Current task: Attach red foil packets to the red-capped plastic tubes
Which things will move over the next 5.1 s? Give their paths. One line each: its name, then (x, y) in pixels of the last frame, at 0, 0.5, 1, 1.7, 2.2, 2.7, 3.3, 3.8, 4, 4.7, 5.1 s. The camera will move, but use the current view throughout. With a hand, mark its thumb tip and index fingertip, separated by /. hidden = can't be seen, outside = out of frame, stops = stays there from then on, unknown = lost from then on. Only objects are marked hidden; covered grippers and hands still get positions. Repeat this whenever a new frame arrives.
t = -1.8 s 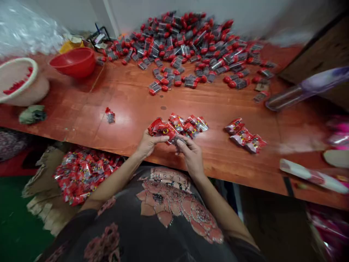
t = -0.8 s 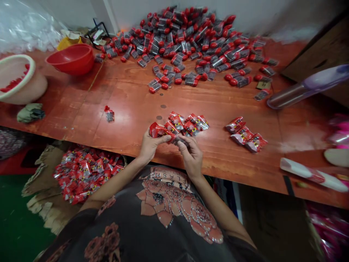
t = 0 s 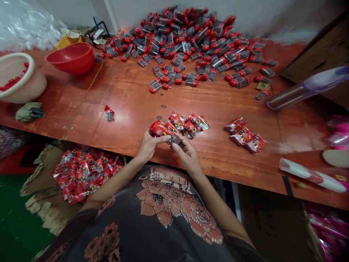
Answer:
stack of red foil packets: (156, 129) (156, 131) (151, 119) (133, 114) (134, 119) (146, 120) (155, 126) (157, 126) (156, 127) (161, 129) (158, 128)
red-capped plastic tube: (173, 136) (172, 132) (165, 128) hidden hidden hidden hidden hidden hidden hidden hidden
red-capped plastic tube: (155, 87) (155, 87) (155, 87) (155, 87) (156, 107) (160, 123) (174, 130) (174, 133) (173, 134) (176, 133) (177, 134)
left hand: (172, 138)/(165, 127) (168, 134)/(165, 133) (160, 118)/(158, 118) (136, 111)/(136, 112) (136, 110)/(136, 116) (152, 112)/(153, 117) (171, 125)/(167, 125) (170, 126)/(168, 126) (165, 123)/(165, 128) (176, 136)/(170, 132) (172, 136)/(166, 123)
right hand: (174, 143)/(172, 132) (172, 139)/(172, 135) (166, 121)/(164, 116) (148, 103)/(144, 102) (155, 105)/(154, 105) (160, 125)/(158, 118) (177, 130)/(175, 124) (176, 136)/(175, 127) (176, 136)/(172, 127) (180, 138)/(179, 127) (175, 139)/(175, 129)

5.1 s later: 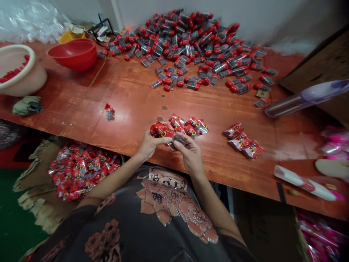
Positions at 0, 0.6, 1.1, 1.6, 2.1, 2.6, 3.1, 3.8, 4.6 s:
stack of red foil packets: (159, 130) (157, 131) (156, 130) (155, 128) (155, 130) (151, 123) (134, 116) (138, 118) (156, 125)
red-capped plastic tube: (177, 136) (173, 137) (171, 135) (169, 135) (172, 133) (162, 127) hidden hidden hidden
red-capped plastic tube: hidden hidden hidden hidden hidden hidden (164, 87) (162, 107) (178, 135)
left hand: (172, 138)/(166, 125) (170, 132)/(167, 128) (170, 136)/(165, 131) (170, 135)/(165, 130) (165, 131)/(163, 127) (159, 125)/(156, 119) (140, 112)/(138, 114) (142, 110)/(142, 114) (169, 123)/(164, 120)
right hand: (175, 142)/(175, 132) (176, 140)/(176, 130) (172, 142)/(176, 136) (172, 141)/(173, 132) (178, 136)/(178, 129) (164, 128)/(160, 118) (164, 96)/(160, 92) (159, 111)/(159, 106) (175, 138)/(176, 130)

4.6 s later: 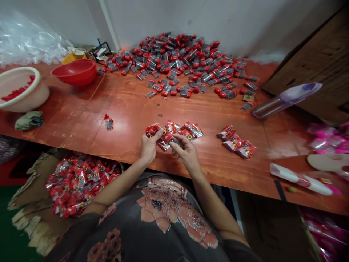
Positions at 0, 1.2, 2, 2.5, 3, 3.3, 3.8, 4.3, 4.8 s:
stack of red foil packets: (153, 131) (157, 134) (156, 132) (159, 135) (161, 138) (161, 139) hidden hidden hidden
bunch of foil-wrapped tubes: (183, 131) (183, 131) (183, 131) (183, 131) (183, 131) (183, 131) (176, 136) (145, 145) (80, 174)
left hand: (164, 128)/(160, 126) (171, 139)/(163, 126) (170, 139)/(164, 135) (171, 142)/(166, 133) (173, 145)/(167, 137) (168, 142)/(164, 134) (176, 139)/(177, 130) (144, 148)/(145, 137) (75, 177)/(76, 174)
right hand: (171, 142)/(172, 135) (174, 148)/(173, 139) (174, 148)/(173, 136) (172, 147)/(171, 137) (170, 149)/(171, 138) (173, 148)/(175, 138) (174, 147)/(175, 128) (144, 157)/(140, 139) (95, 165)/(86, 160)

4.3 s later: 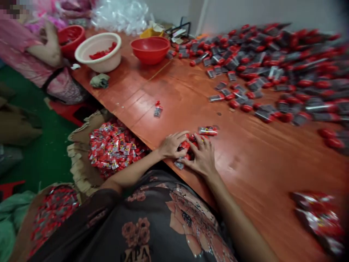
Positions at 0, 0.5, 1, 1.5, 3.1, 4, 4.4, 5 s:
bunch of foil-wrapped tubes: (187, 148) (116, 140) hidden hidden hidden hidden hidden hidden
foil-wrapped tube: (208, 131) (208, 131) (155, 134) hidden hidden hidden hidden hidden
red-capped plastic tube: hidden hidden hidden (219, 93) hidden (248, 170) (238, 168) (235, 170)
red foil packet: hidden hidden hidden (134, 132) (226, 148) (222, 149) (226, 151) (223, 152)
left hand: (185, 152)/(191, 142) (114, 142)/(114, 139) unknown
right hand: (179, 159)/(184, 140) (134, 142)/(129, 133) (147, 148)/(144, 142) (199, 99)/(204, 92) unknown

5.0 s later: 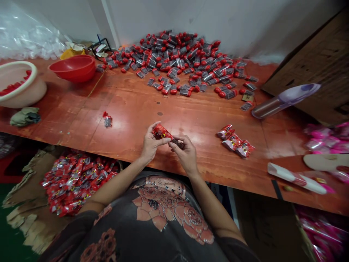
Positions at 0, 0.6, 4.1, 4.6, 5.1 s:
bunch of red-capped tubes: hidden hidden (171, 79) (176, 99) (175, 96)
left hand: (171, 139)/(161, 123) (168, 138)/(162, 123) (149, 55)/(141, 58) (175, 70)/(173, 73) (166, 80)/(167, 78)

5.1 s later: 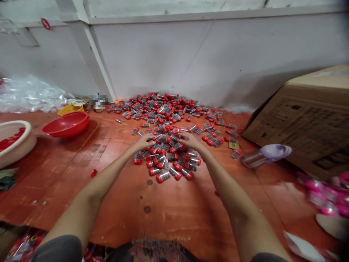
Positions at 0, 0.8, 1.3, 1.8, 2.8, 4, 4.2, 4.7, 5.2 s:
stack of red foil packets: hidden (239, 208) (215, 222) (181, 228) (137, 235) outside outside outside (138, 236)
right hand: (180, 141)/(177, 134) (237, 216)/(248, 206) (208, 224)/(214, 209) (174, 237)/(184, 210) (138, 233)/(139, 220) outside outside (111, 255)/(109, 261) (146, 219)/(143, 209)

